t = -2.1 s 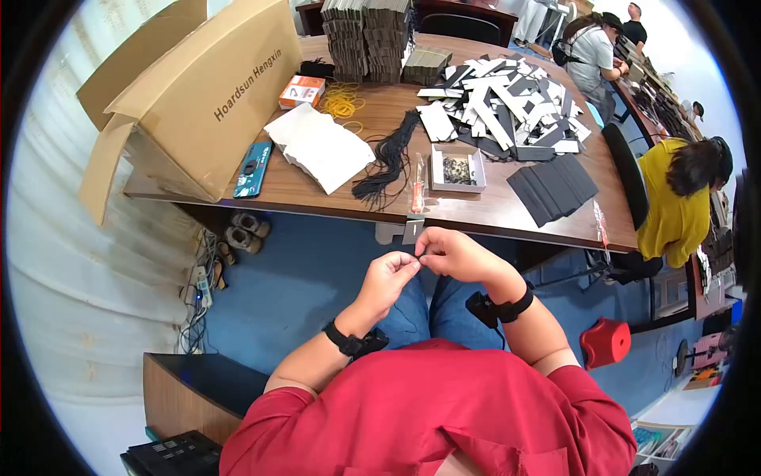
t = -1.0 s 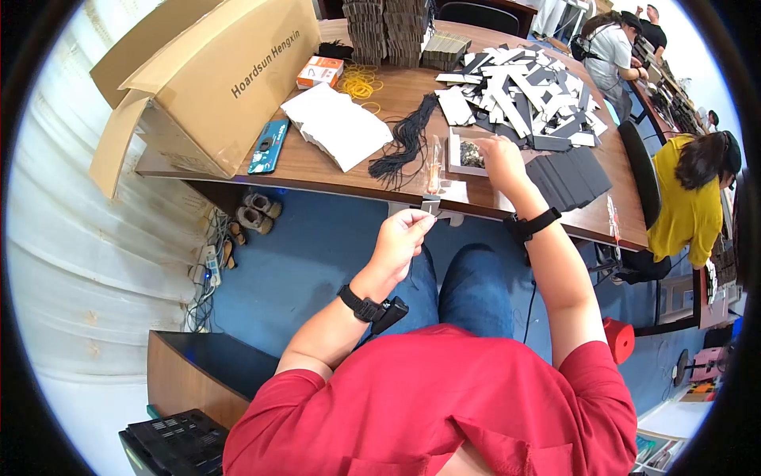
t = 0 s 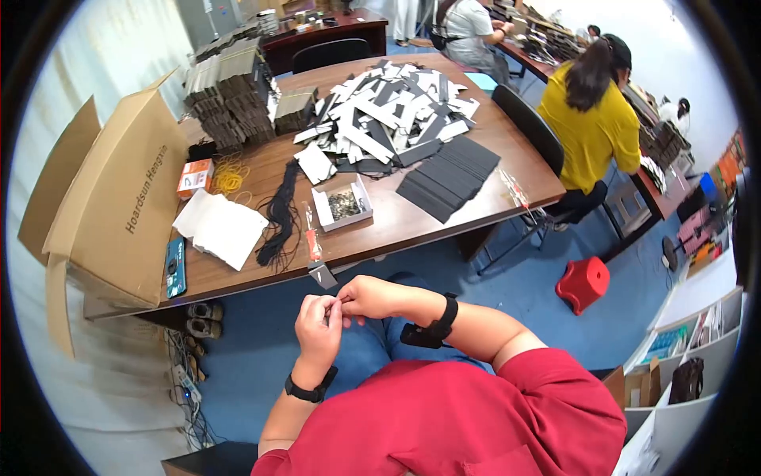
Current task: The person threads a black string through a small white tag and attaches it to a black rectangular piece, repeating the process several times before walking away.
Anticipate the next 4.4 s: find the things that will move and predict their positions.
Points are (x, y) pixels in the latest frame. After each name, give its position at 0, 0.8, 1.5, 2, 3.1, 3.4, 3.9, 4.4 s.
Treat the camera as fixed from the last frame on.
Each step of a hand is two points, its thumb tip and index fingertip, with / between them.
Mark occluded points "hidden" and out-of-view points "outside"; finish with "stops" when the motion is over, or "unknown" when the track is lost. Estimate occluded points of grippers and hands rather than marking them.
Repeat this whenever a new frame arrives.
black string: hidden (323, 291) (327, 290) (324, 286) (223, 285) (324, 314) (324, 291) (329, 288)
left hand: (337, 302)/(336, 302) (318, 297)/(321, 294) (323, 295)/(325, 291) (321, 293)/(325, 292) (219, 292)/(222, 290) (246, 288)/(249, 287) (320, 290)/(324, 290) (327, 292)/(329, 292)
right hand: (340, 310)/(339, 315) (333, 282)/(332, 291) (331, 297)/(333, 297) (334, 294)/(325, 283) (366, 304)/(366, 306) (353, 303)/(347, 301) (331, 292)/(319, 273) (336, 285)/(330, 282)

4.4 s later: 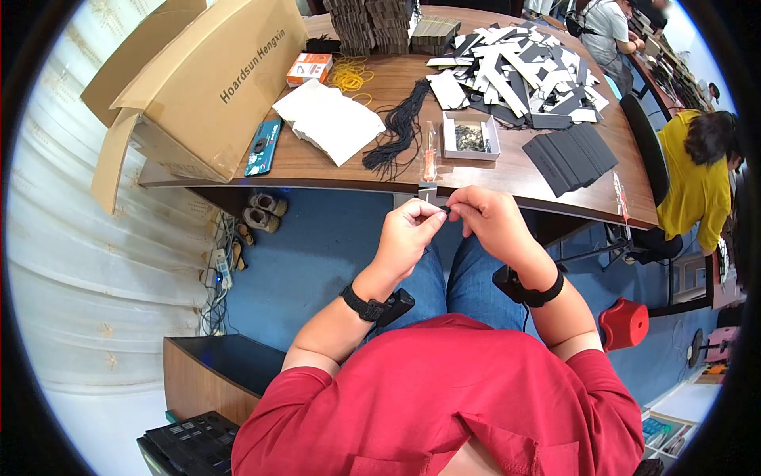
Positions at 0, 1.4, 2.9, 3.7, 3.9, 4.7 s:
right hand: (456, 210)/(451, 205) (460, 227)/(463, 224) (460, 220)/(466, 230) (465, 221)/(466, 217) (467, 219)/(467, 212) (467, 226)/(472, 216)

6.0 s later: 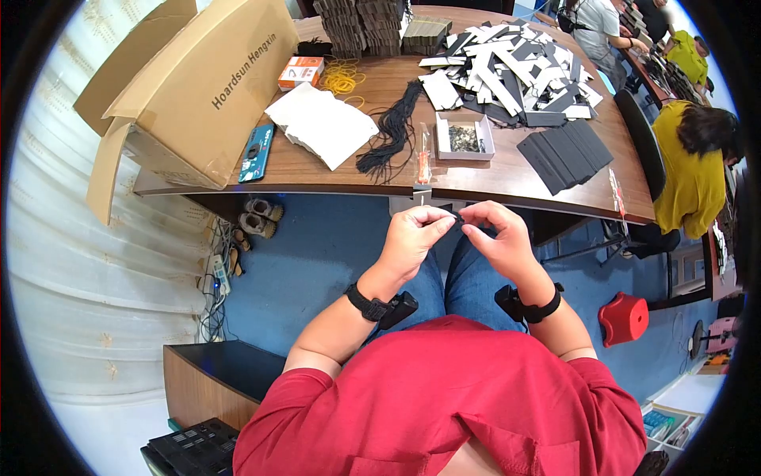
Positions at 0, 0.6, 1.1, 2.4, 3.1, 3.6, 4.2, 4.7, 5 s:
black string: (458, 219) (458, 219) (456, 222) (432, 224) (424, 224) (422, 212) stops
left hand: (451, 220)/(453, 217) (446, 216)/(448, 216) (451, 224)/(452, 222) (424, 221)/(428, 220) (420, 228)/(417, 225) (417, 212)/(422, 212) stops
right hand: (467, 230)/(464, 213) (468, 229)/(468, 220) (464, 227)/(464, 221) (436, 225)/(436, 224) (430, 223)/(431, 222) (424, 212)/(424, 217) (432, 210)/(428, 191) (433, 211)/(427, 195) (431, 210)/(428, 199)

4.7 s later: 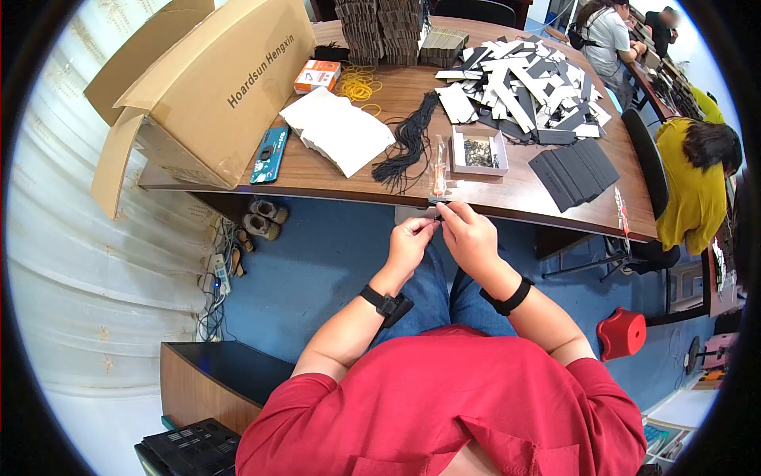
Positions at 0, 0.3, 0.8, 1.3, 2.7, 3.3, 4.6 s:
black string: (438, 220) (437, 221) (434, 228) (429, 236) (446, 242) hidden hidden
grey rectangular tag: (434, 212) (430, 214) (431, 220) (427, 231) hidden (440, 245) (459, 260)
left hand: (434, 226)/(437, 222) (435, 226)/(439, 223) (431, 233)/(434, 234) (430, 236)/(434, 240) (434, 236)/(435, 232) (436, 252)/(444, 236) (462, 273)/(456, 276)
right hand: (448, 223)/(443, 208) (446, 223)/(444, 212) (441, 223)/(445, 217) (438, 237)/(441, 232) (460, 245)/(443, 225) (445, 254)/(449, 253) (467, 267)/(478, 267)

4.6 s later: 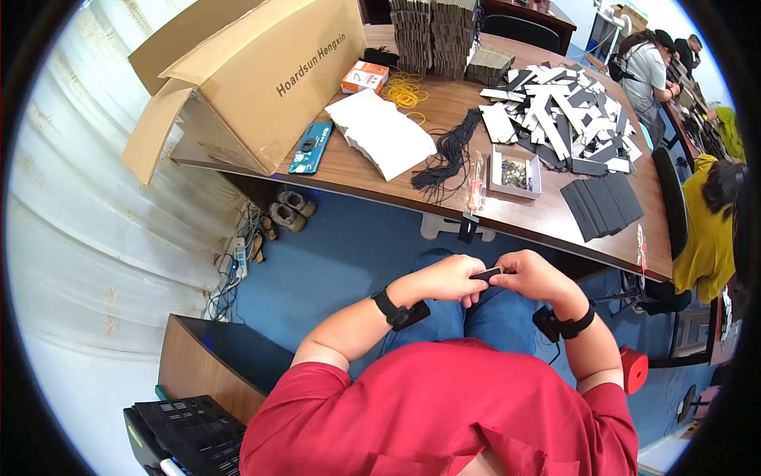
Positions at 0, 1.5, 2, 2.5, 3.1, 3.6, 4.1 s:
black string: hidden hidden (442, 198) (444, 196) (442, 196) (503, 190) (476, 251)
grey rectangular tag: hidden (465, 255) (466, 241) (468, 228) (473, 226) stops
left hand: (486, 288)/(480, 290) (453, 255)/(453, 251) (440, 207)/(437, 199) (438, 202)/(438, 198) (437, 199)/(437, 197) (436, 203)/(434, 176) (473, 249)/(473, 252)
right hand: (493, 282)/(502, 284) (470, 259)/(470, 260) (471, 247)/(473, 252) (475, 223)/(477, 219) (453, 210)/(454, 206) (572, 196)/(569, 199) (476, 257)/(477, 255)

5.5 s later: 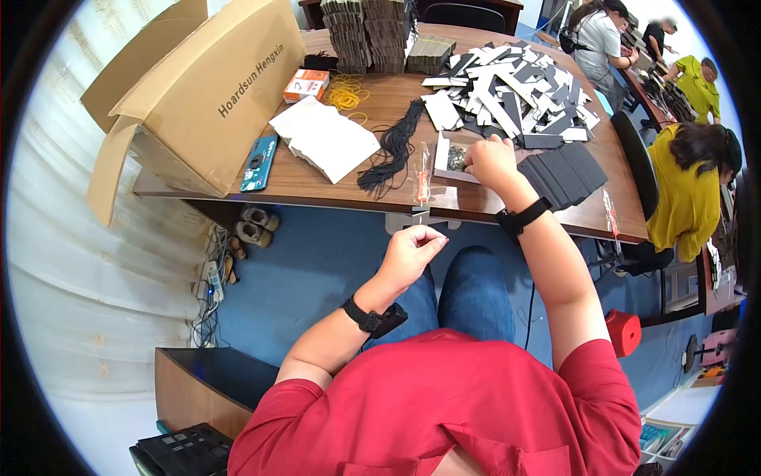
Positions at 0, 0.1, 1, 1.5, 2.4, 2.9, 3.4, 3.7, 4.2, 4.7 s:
black string: (447, 239) (445, 238) (433, 219) (433, 220) (435, 225) (386, 227) (323, 192) (404, 236) (437, 231) (439, 229)
left hand: (444, 238)/(446, 238) (441, 237)/(444, 238) (426, 222)/(430, 216) (427, 224)/(432, 219) (428, 228)/(434, 228) (335, 190)/(342, 188) (316, 197)/(320, 199) (360, 210)/(364, 211) (434, 233)/(437, 235) (434, 234)/(436, 234)
right hand: (472, 170)/(474, 166) (472, 165)/(474, 164) (445, 212)/(438, 193) (441, 220)/(432, 199) (435, 228)/(430, 208) (432, 258)/(429, 263) (457, 256)/(449, 254) (454, 254)/(447, 249) (442, 239)/(441, 222) (457, 224)/(452, 215)

